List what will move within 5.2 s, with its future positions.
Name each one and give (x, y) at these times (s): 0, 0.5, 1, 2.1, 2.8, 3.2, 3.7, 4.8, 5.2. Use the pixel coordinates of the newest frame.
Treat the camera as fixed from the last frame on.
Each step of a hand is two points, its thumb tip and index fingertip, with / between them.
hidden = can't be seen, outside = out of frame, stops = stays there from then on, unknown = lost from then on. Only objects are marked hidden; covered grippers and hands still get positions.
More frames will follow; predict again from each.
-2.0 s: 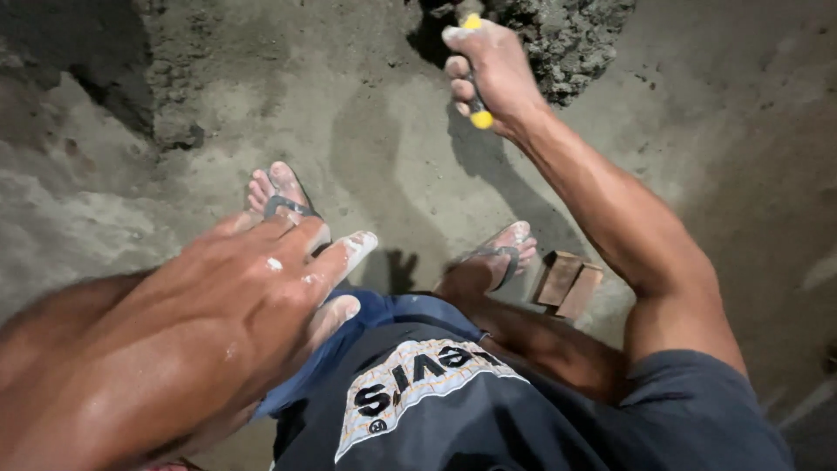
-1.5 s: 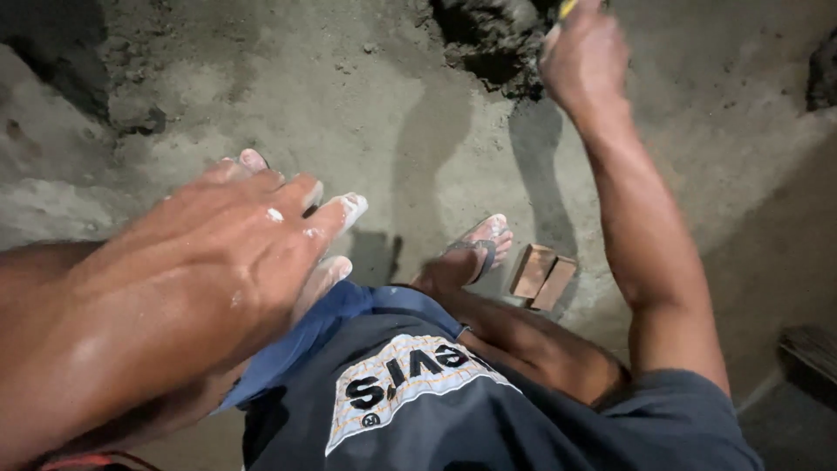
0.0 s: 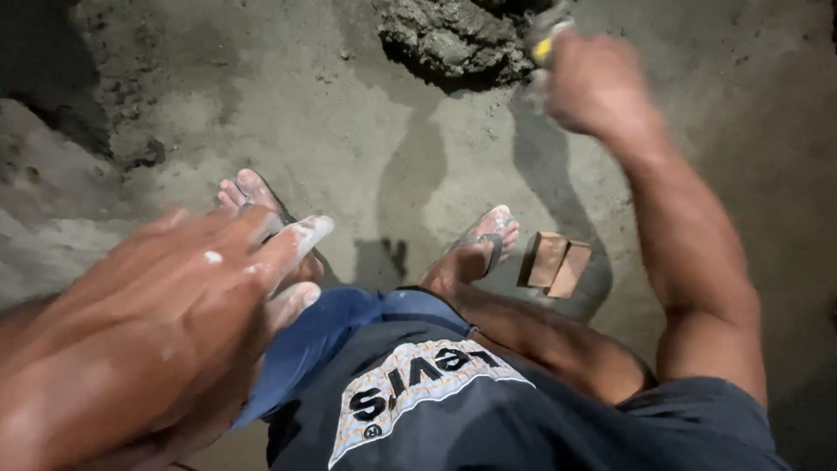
metal trowel with yellow and black handle: (547, 29) hidden hidden hidden (589, 12) (547, 154) (486, 93) (493, 89) (449, 123)
left hand: (303, 300)/(301, 261) (250, 333)/(279, 225) (272, 308)/(307, 211) (281, 315)/(307, 231) (334, 297)/(325, 246) (268, 285)/(259, 295) (307, 327)/(305, 283) (293, 301)/(301, 234) (293, 316)/(296, 247)

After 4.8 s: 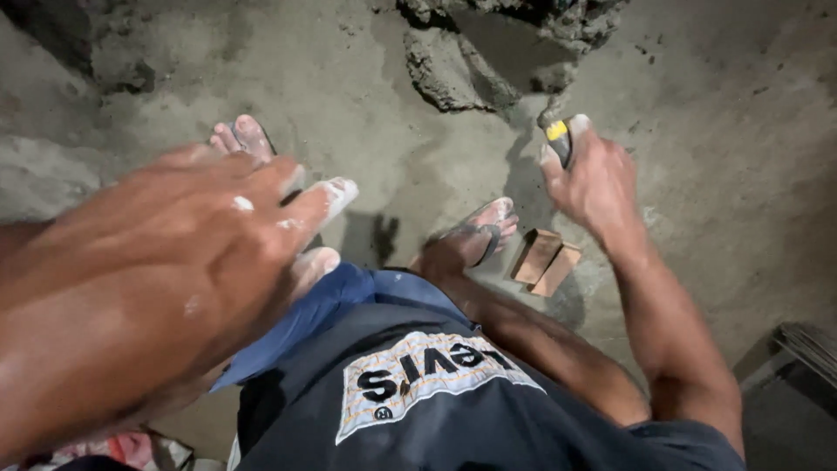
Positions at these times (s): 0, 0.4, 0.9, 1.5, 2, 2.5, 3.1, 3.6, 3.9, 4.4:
metal trowel with yellow and black handle: (534, 72) (475, 101) (473, 89) (478, 70) (463, 56) (486, 89) (563, 91) (593, 69) (560, 95) (583, 85)
left hand: (321, 266)/(332, 193) (317, 283)/(324, 207) (318, 282)/(325, 210) (330, 274)/(331, 212) (330, 273)/(304, 260) (298, 267)/(299, 260) (307, 276)/(300, 234) (321, 270)/(326, 209) (333, 256)/(330, 202) (301, 259)/(310, 200)
right hand: (545, 152)/(567, 150) (498, 155)/(512, 135) (493, 154)/(511, 142) (495, 143)/(509, 129) (466, 150)/(486, 153) (522, 160)/(533, 132) (578, 129)/(594, 142) (601, 143)/(622, 142) (585, 145)/(595, 158) (593, 145)/(602, 148)

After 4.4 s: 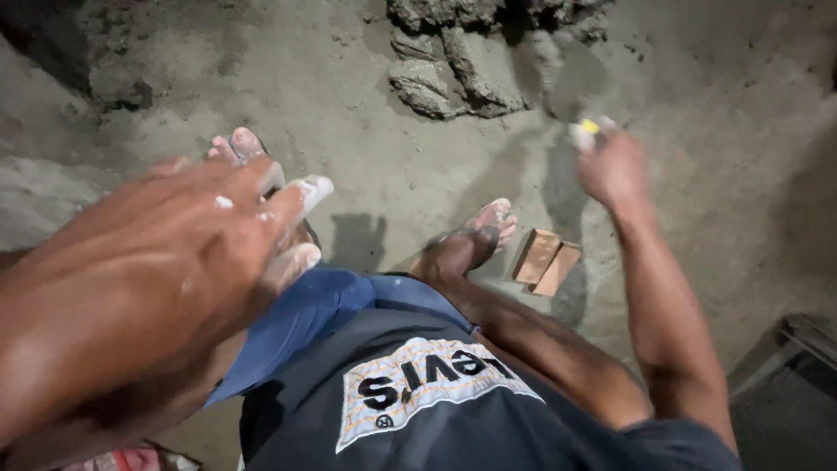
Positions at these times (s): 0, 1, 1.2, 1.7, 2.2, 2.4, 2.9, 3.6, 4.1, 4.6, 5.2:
metal trowel with yellow and black handle: (570, 86) (324, 67) (265, 64) (417, 78) (457, 25) (489, 7) (457, 27) (435, 14) outside outside (513, 46)
left hand: (289, 268)/(297, 209) (289, 118)/(270, 128) (225, 109)/(194, 119) (386, 92)/(385, 99) (368, 49)/(376, 50) (416, 44)/(417, 41) (397, 53)/(353, 92) (388, 31)/(342, 71) (435, 4)/(420, 42) (473, 25)/outside (466, 58)/(471, 70)
right hand: (582, 145)/(592, 148) (534, 301)/(535, 262) (574, 353)/(580, 318) (520, 337)/(516, 271) (535, 343)/(543, 278) (521, 360)/(522, 332) (558, 379)/(549, 361) (535, 384)/(543, 331) (541, 376)/(547, 281) (557, 385)/(545, 364) (567, 379)/(544, 343)

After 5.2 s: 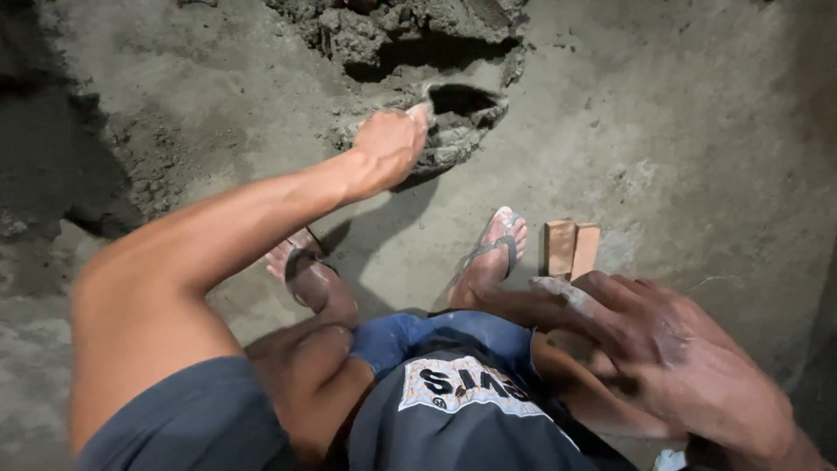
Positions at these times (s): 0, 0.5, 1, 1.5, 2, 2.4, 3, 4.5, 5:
metal trowel with yellow and black handle: (447, 97) (483, 68) (366, 54) (343, 88) (377, 37) (363, 99) (425, 45) (334, 50) (365, 48)
left hand: (414, 121)/(423, 126) (434, 99)/(453, 82) (329, 88)/(328, 123) (317, 110)/(309, 149) (353, 77)/(357, 112) (340, 124)/(336, 143) (384, 93)/(408, 72) (318, 75)/(317, 104) (337, 80)/(333, 100)
right hand: (563, 347)/(541, 324) (554, 346)/(520, 300) (553, 352)/(523, 311) (554, 344)/(539, 278) (548, 332)/(536, 290) (567, 331)/(558, 300) (523, 332)/(501, 280) (545, 319)/(521, 291) (509, 325)/(487, 285)

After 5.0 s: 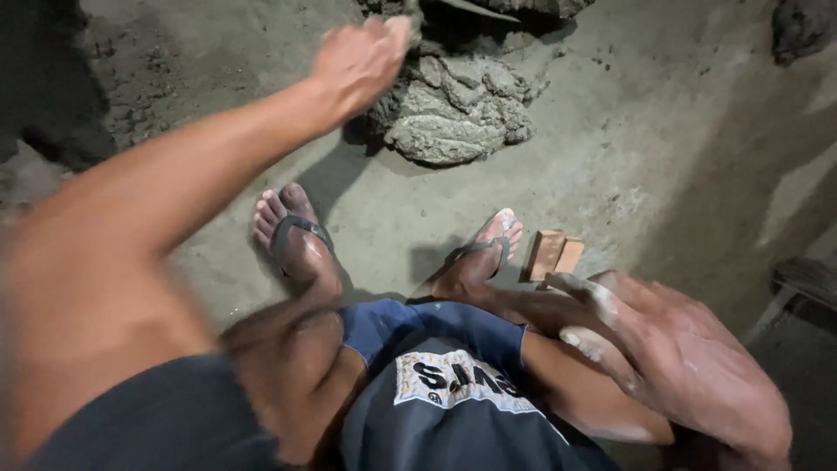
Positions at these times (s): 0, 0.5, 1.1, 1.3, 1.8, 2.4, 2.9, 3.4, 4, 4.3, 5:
metal trowel with yellow and black handle: (432, 7) (400, 43) (351, 44) (388, 100) (488, 156) (444, 204) (470, 162) (574, 117) (530, 118) (524, 124) (599, 104)
left hand: (392, 35)/(380, 56) (367, 63)/(349, 81) (319, 121)/(318, 116) (392, 159)/(381, 157) (416, 306)/(438, 286) (407, 307)/(405, 276) (439, 326)/(429, 295) (424, 326)/(432, 275) (428, 337)/(423, 287) (426, 317)/(434, 266) (412, 309)/(404, 267)
right hand: (575, 343)/(549, 297) (575, 340)/(565, 294) (559, 342)/(541, 289) (503, 277)/(482, 257) (504, 216)/(517, 224) (480, 218)/(490, 232) (486, 191)/(499, 186) (567, 183)/(588, 163) (529, 169)/(539, 173) (532, 183)/(544, 182) (605, 148)/(616, 154)

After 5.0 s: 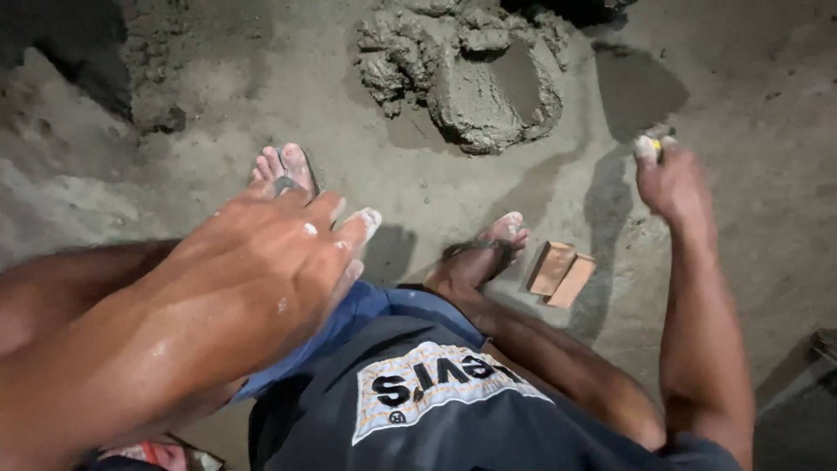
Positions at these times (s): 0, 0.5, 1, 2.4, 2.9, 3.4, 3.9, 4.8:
metal trowel with yellow and black handle: (641, 102) (542, 78) (645, 116) (498, 98) (490, 218) (523, 117) (472, 124) (486, 108)
left hand: (355, 264)/(365, 222) (373, 284)/(379, 236) (353, 272)/(361, 223) (364, 273)/(369, 241) (357, 286)/(369, 240) (366, 308)/(382, 257) (362, 289)/(361, 259) (350, 312)/(365, 258)
right hand: (637, 152)/(650, 162) (550, 127)/(568, 132) (641, 164)/(647, 178) (523, 148)/(536, 142) (535, 234)/(525, 244) (527, 154)/(533, 165) (480, 197)/(482, 193) (497, 158)/(517, 162)

